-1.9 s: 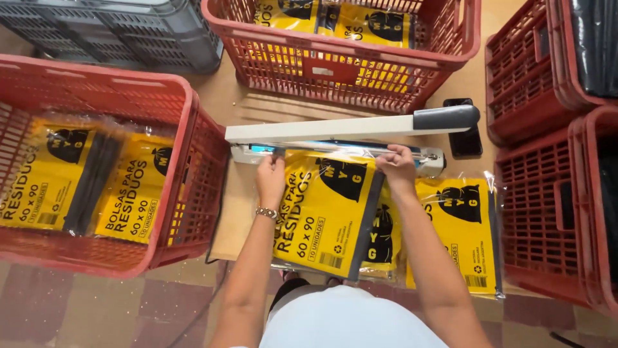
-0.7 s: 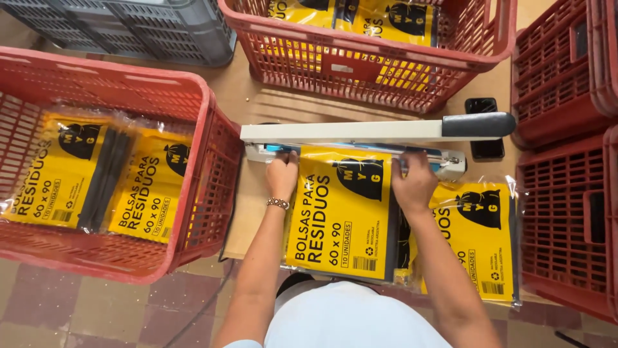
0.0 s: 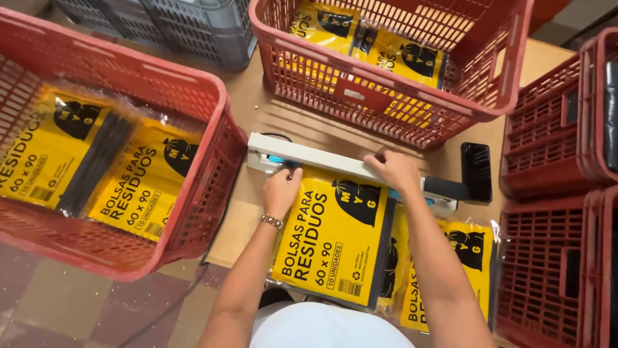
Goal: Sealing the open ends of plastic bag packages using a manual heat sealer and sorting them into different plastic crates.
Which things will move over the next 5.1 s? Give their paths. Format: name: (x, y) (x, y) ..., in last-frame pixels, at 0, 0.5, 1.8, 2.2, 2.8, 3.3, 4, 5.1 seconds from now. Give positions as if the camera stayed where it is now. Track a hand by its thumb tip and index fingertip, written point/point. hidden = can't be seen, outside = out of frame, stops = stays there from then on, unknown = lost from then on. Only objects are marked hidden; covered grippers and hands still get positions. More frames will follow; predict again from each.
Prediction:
white heat sealer lever with dark grip: (357, 167) (356, 169) (377, 159) stops
yellow 60x90 trash bag package: (333, 239) (337, 233) (365, 256) (451, 271) (456, 274) stops
yellow 60x90 trash bag package: (50, 147) (50, 147) (50, 147) (50, 147) (51, 153) (37, 150) (233, 283) (337, 251)
left hand: (301, 170)/(296, 180) (316, 203)/(300, 204) (342, 243)/(343, 232) (260, 243)/(262, 238) (115, 135)/(110, 134) (61, 104)/(64, 112) (225, 244)/(142, 200) (293, 174)/(292, 176)
right hand: (363, 156)/(375, 159) (362, 162)/(377, 162) (387, 253)/(398, 254) (474, 260)/(488, 257) unknown

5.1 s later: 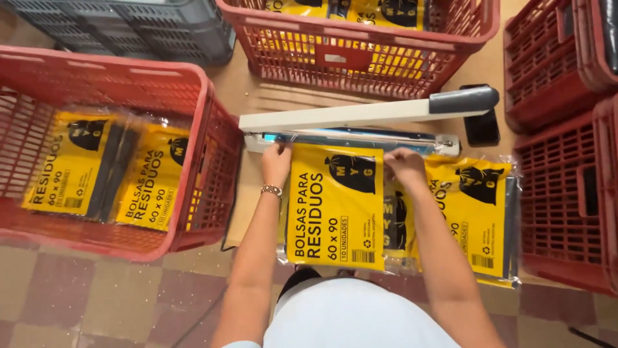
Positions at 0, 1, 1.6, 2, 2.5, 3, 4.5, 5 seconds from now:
white heat sealer lever with dark grip: (367, 112) (368, 112) (352, 133) (351, 133) (354, 134) (354, 129) (366, 111) (366, 111)
yellow 60x90 trash bag package: (338, 205) (341, 199) (337, 204) (336, 204) (338, 206) (337, 199) (439, 215) (443, 239)
left hand: (289, 145)/(289, 148) (293, 141)/(293, 144) (296, 147)/(294, 151) (306, 161)/(301, 162) (316, 167)/(304, 165) (322, 176)/(307, 175) (449, 214)/(429, 189) (454, 220)/(435, 199)
right hand: (381, 158)/(383, 161) (365, 92)/(376, 95) (354, 121)/(372, 125) (355, 123)/(372, 124) (357, 124)/(374, 125) (358, 119)/(370, 117) (483, 215)/(513, 221) (472, 245)/(495, 255)

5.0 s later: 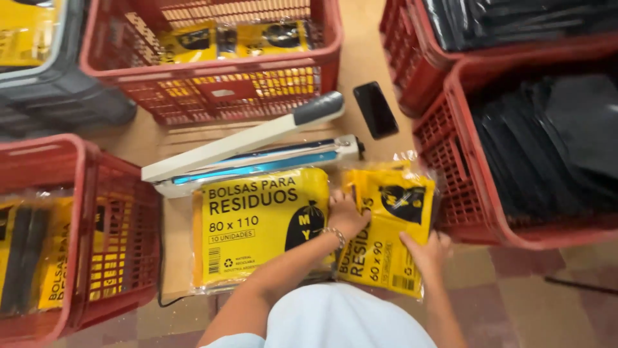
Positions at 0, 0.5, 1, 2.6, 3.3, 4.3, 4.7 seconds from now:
white heat sealer lever with dark grip: (246, 139) (246, 139) (246, 139) (246, 139) (246, 139) (246, 139) (262, 131)
yellow 60x90 trash bag package: (386, 230) (396, 237) (480, 180) (190, 38) stops
yellow 60x90 trash bag package: outside outside outside outside outside (275, 215) (272, 215)
left hand: (369, 212)/(351, 196) (369, 212)/(364, 213) (362, 165)/(368, 153) (1, 219)/(6, 222) outside (215, 172)/(221, 178) (212, 169)/(221, 183)
right hand: (397, 230)/(425, 232) (404, 247)/(405, 245) (496, 220)/(498, 204) (221, 115)/(224, 104) (78, 226)/(92, 221) (312, 153)/(317, 159) (244, 114)/(265, 115)

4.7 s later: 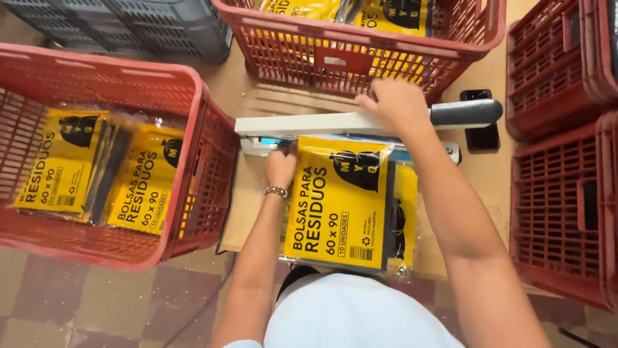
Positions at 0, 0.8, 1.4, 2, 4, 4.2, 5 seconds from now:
white heat sealer lever with dark grip: (367, 121) (359, 134) (360, 136) (344, 126) (370, 120) stops
yellow 60x90 trash bag package: (338, 203) (341, 199) (341, 199) (341, 199) (421, 230) (436, 246) (462, 228)
yellow 60x90 trash bag package: (61, 160) (61, 160) (61, 156) (161, 174) (213, 211) (281, 281) (395, 272)
left hand: (296, 142)/(297, 156) (168, 160)/(166, 170) (86, 166)/(89, 172) (131, 138)/(100, 148) (131, 232)/(138, 213) (209, 345)/(209, 278) (358, 300)/(367, 288)
right hand: (356, 98)/(374, 104) (354, 123)/(373, 129) (362, 125)/(379, 130) (352, 116)/(377, 118) (497, 219)/(513, 225) (549, 256)/(541, 260) (432, 286)/(425, 219)

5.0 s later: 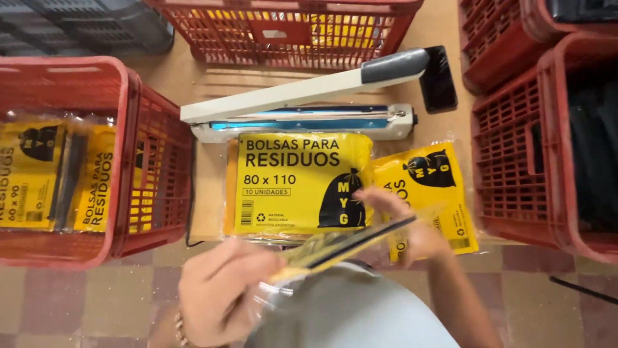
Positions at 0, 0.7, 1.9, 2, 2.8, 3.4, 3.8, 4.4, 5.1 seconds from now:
white heat sealer lever with dark grip: (304, 90) (304, 90) (299, 90) (308, 91) (309, 111) (314, 108) (308, 110) (308, 92) (308, 92)
yellow 60x90 trash bag package: (338, 246) (323, 203) (303, 183) (301, 183) (301, 180) (301, 180) (301, 180) (300, 180) (291, 185)
yellow 60x90 trash bag package: (29, 176) (29, 176) (29, 176) (29, 176) (29, 176) (24, 168) (23, 169) (131, 173) (128, 178)
left hand: (262, 278)/(279, 266) (263, 174)/(258, 181) (241, 134)/(245, 139) (241, 134)/(245, 141) (176, 183)/(171, 192) (65, 172)/(68, 172) (65, 158)/(66, 164) (98, 152)/(85, 155) (105, 150)/(102, 146)
right hand: (383, 256)/(374, 190) (350, 156)/(350, 152) (294, 69)/(302, 73) (293, 73)/(310, 74) (299, 101)/(323, 105) (306, 101)/(328, 103) (300, 102)/(321, 103) (307, 135)/(330, 128) (306, 166)/(316, 155)

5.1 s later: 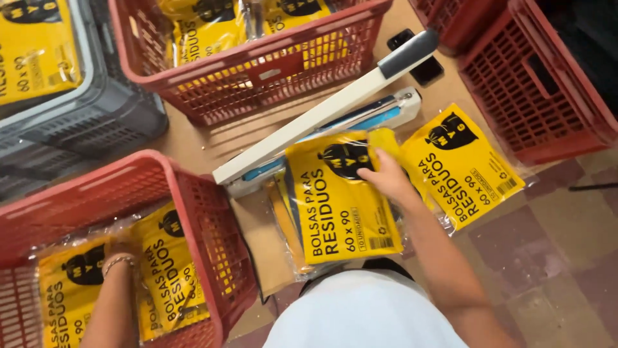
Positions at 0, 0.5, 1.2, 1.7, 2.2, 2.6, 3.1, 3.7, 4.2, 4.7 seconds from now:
white heat sealer lever with dark grip: (328, 109) (328, 109) (328, 109) (328, 109) (328, 109) (328, 109) (335, 104) (329, 124) (328, 122) (323, 124)
yellow 60x90 trash bag package: (343, 198) (461, 163) (470, 152) stops
yellow 60x90 trash bag package: (169, 266) (136, 267) (375, 217) (357, 208) (344, 199) (344, 192) (342, 193) (346, 186) (344, 185) (340, 186)
left hand: (138, 247)/(132, 245) (115, 239)/(106, 246) (304, 255)/(306, 242) (289, 184)/(290, 185) (277, 181)/(279, 182) (275, 171)/(277, 177) (272, 169)/(280, 182) (322, 224)/(315, 235) (322, 254)/(310, 263) (401, 243)/(377, 225)
right hand: (357, 173)/(359, 159) (472, 135)/(508, 106) (386, 200)/(381, 175) (371, 138)/(373, 138) (368, 125)/(369, 120) (370, 120)/(374, 116) (311, 102)/(327, 90) (322, 110)/(342, 113) stops

